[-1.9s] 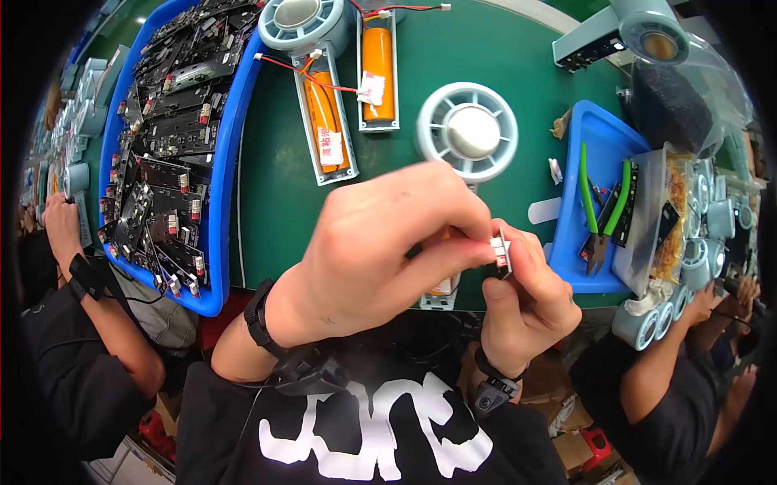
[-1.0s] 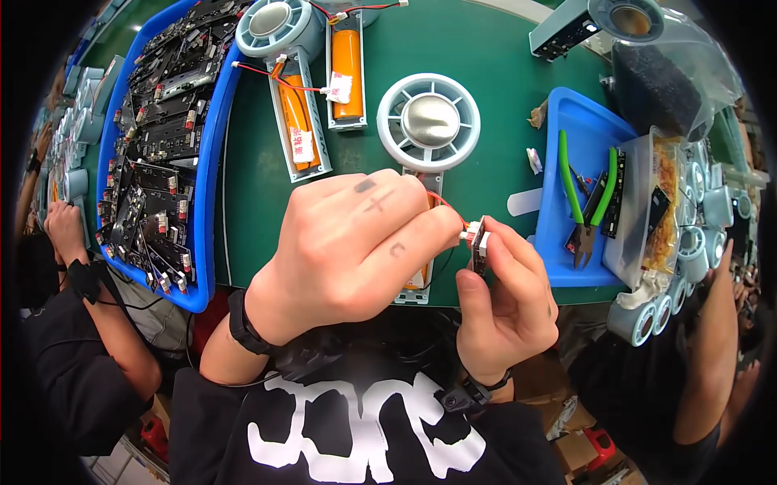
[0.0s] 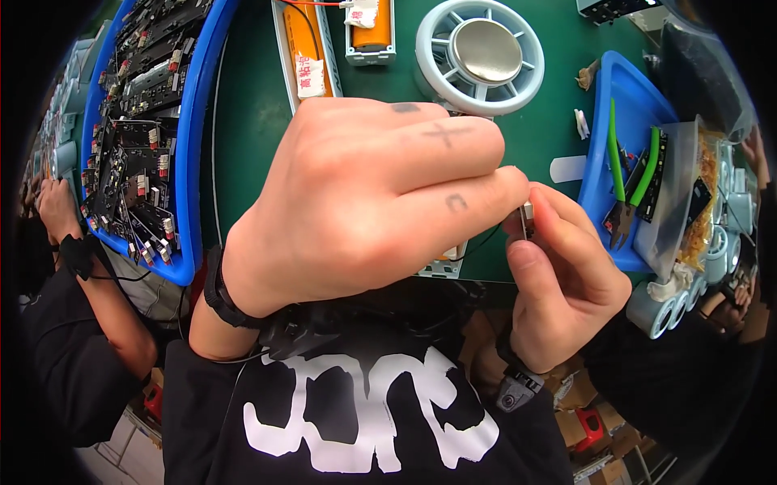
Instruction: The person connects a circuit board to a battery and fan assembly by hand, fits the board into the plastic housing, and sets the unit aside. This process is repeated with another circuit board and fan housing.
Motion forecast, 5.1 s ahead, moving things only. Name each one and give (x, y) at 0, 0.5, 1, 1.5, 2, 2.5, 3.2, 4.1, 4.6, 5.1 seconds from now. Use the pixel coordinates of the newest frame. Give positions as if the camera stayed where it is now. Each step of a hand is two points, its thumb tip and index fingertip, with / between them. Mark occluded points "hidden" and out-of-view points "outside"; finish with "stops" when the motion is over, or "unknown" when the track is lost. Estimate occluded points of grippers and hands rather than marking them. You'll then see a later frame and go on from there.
light blue fan housing with orange battery: (471, 107) (471, 107) (471, 107) (471, 107) (471, 107) (477, 132) (482, 125) (470, 127) (443, 151) (440, 137)
black circuit board: (526, 221) (530, 218) (525, 225) (531, 190) (535, 195) (521, 186) (524, 239) (505, 227) (484, 214) (453, 201)
left hand: (469, 208)/(510, 176) (464, 209)/(507, 168) (456, 206)/(494, 169) (468, 195)/(485, 126) (457, 162)/(474, 140) (443, 161)/(459, 144) (433, 160)/(467, 129) (375, 202)/(446, 135) (362, 202)/(395, 147) (376, 216)/(401, 163)
right hand: (501, 250)/(530, 200) (519, 255)/(530, 188) (516, 260)/(516, 194) (555, 230)/(556, 126) (548, 248)/(565, 142) (501, 217)/(531, 172) (497, 232)/(537, 190) (488, 224)/(511, 169) (458, 236)/(496, 189) (434, 208)/(458, 161)

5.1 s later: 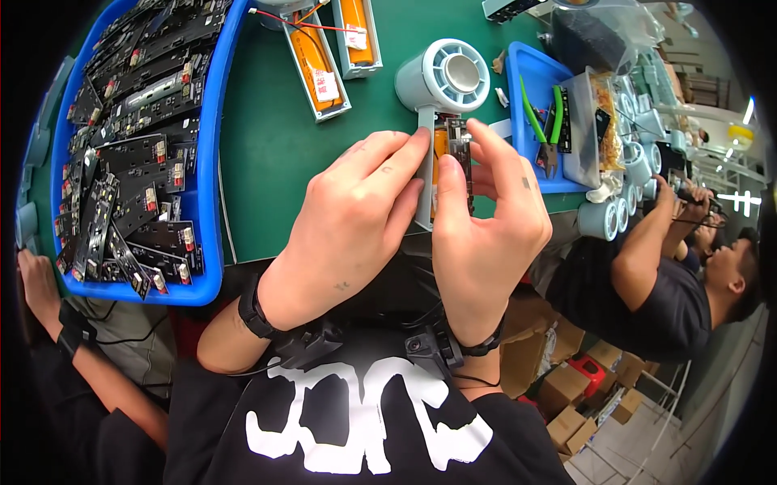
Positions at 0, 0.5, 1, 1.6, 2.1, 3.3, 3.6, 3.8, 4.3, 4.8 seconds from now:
light blue fan housing with orange battery: (442, 119) (426, 101) (432, 96) (461, 98) (447, 79) outside outside stops
black circuit board: (460, 158) (447, 150) (450, 140) (475, 144) (497, 96) hidden hidden hidden hidden hidden
left hand: (409, 182)/(430, 135) (391, 175)/(421, 134) (396, 181)/(421, 147) (421, 181)/(446, 151) (414, 189)/(434, 147) unknown
right hand: (455, 161)/(468, 126) (431, 139)/(438, 103) (434, 141)/(443, 100) (491, 218)/(509, 177) (447, 136)/(479, 113) unknown

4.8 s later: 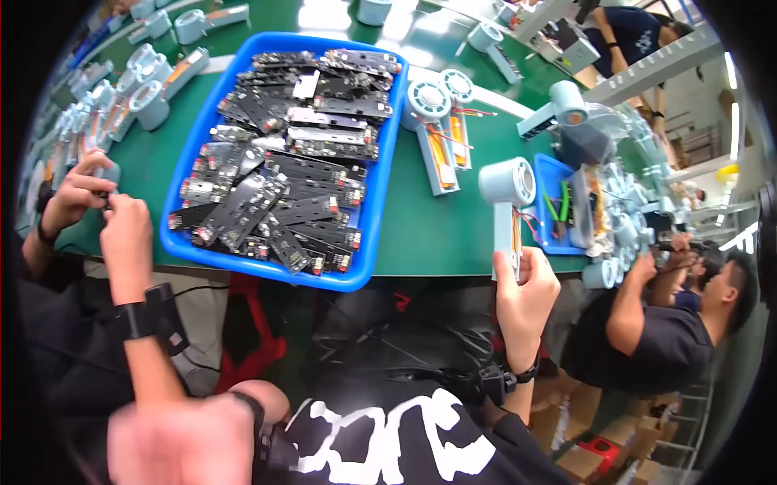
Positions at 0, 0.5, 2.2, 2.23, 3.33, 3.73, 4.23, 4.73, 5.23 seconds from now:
light blue fan housing with orange battery: (507, 209) (520, 194) (513, 194) stops
black circuit board: hidden (356, 187) (520, 189) (520, 189) (514, 195) (515, 198) (514, 201) (511, 205) (518, 216)
left hand: outside (374, 191)/(361, 176) (523, 195)/(518, 180) (523, 195)/(518, 180) (515, 206)/(515, 187) (513, 205)/(514, 191) (511, 207)/(514, 193) (504, 212)/(514, 197) (522, 217)/(520, 204)
right hand: (498, 255)/(512, 255) (528, 235)/(543, 231) (533, 195)/(538, 185) (532, 196)/(537, 186) (528, 200)/(530, 190) (523, 202)/(531, 192) (520, 203)/(529, 198) (514, 208)/(525, 201) (529, 227)/(547, 207)

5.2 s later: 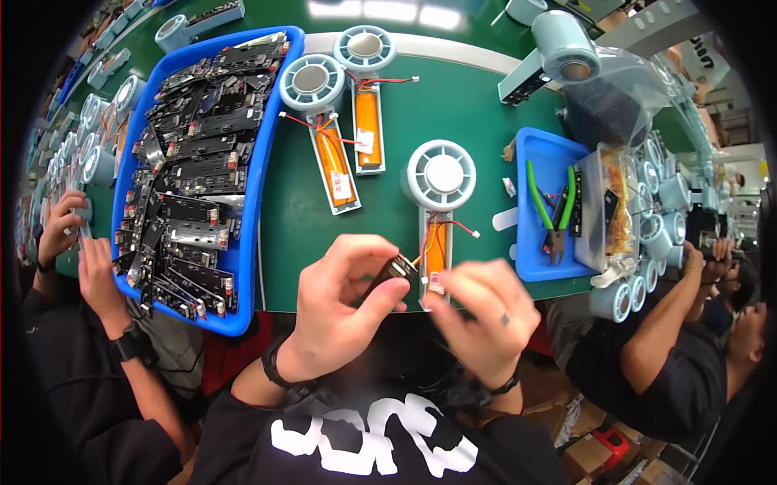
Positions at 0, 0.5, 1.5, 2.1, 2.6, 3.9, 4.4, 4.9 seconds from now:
black circuit board: (391, 275) (455, 286) (497, 262) (478, 267) (467, 269) (497, 256) (483, 253) (478, 253)
left hand: (400, 276)/(401, 252) (433, 291)/(445, 280) (463, 262)/(468, 254) (450, 259)/(455, 251) (442, 271)/(445, 259) (460, 250)/(458, 241) (445, 252)/(453, 245) (442, 254)/(446, 247)
right hand: (423, 286)/(443, 265) (436, 299)/(471, 279) (478, 284)/(503, 246) (459, 281)/(481, 257) (457, 288)/(465, 264) (483, 271)/(503, 240) (465, 272)/(483, 250) (458, 278)/(478, 247)

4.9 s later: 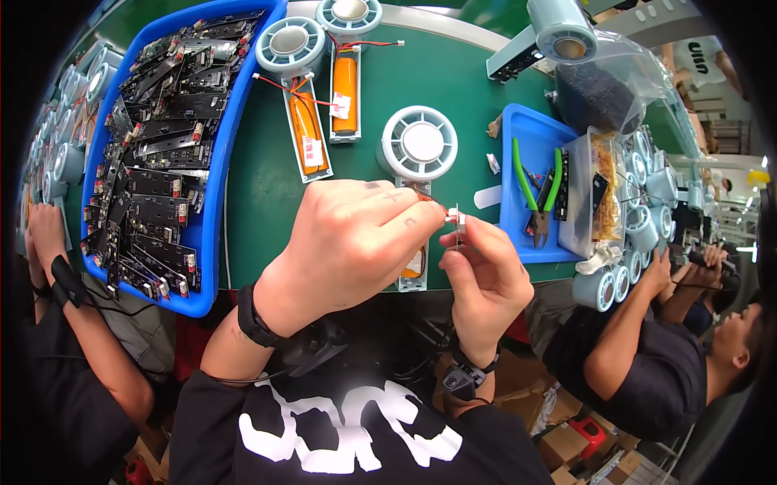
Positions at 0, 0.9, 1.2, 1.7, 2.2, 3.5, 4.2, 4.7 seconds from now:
black circuit board: (459, 228) (452, 232) (455, 238) (456, 239) (477, 219) (461, 218) (472, 229) (473, 255)
left hand: (419, 226)/(424, 217) (412, 233)/(422, 218) (414, 235)/(437, 211) (421, 232)/(441, 216) (434, 218)/(456, 181) (418, 199)/(414, 184) (422, 205)/(424, 192) (410, 211)/(425, 192)
right hand: (437, 255)/(460, 220) (440, 257)/(455, 220) (446, 260)/(456, 224) (453, 260)/(455, 221) (468, 244)/(477, 201) (451, 233)/(463, 199) (460, 234)/(471, 202) (452, 252)/(468, 226)

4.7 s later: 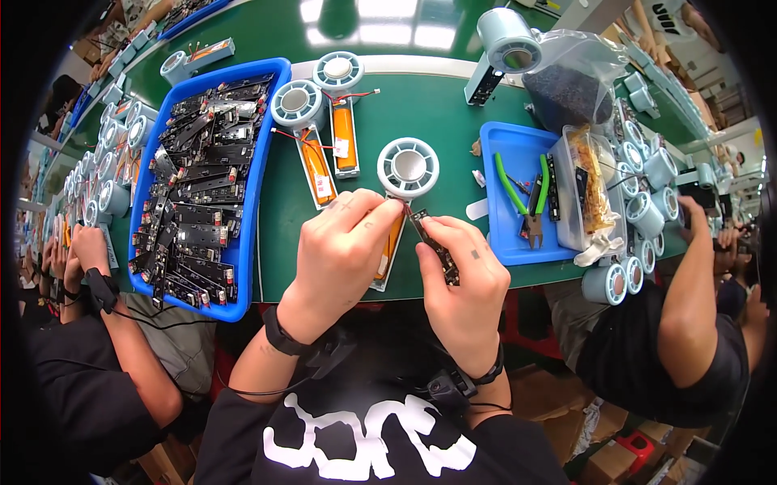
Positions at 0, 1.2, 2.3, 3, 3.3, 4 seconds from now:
light blue fan housing with orange battery: (399, 202) (378, 201) (356, 209) (375, 209) (381, 200) (384, 204)
black circuit board: (437, 246) (394, 236) (366, 236) (390, 224) (397, 217) (407, 234)
left hand: (387, 219)/(393, 203) (359, 257)/(372, 217) (229, 329)/(281, 374) (270, 332)/(319, 382) (341, 286)/(362, 277) (337, 299)/(342, 281)
right hand: (423, 246)/(427, 223) (384, 232)/(391, 210) (362, 248)/(361, 221) (390, 248)/(401, 197) (396, 232)/(409, 199) (413, 247)/(430, 198)

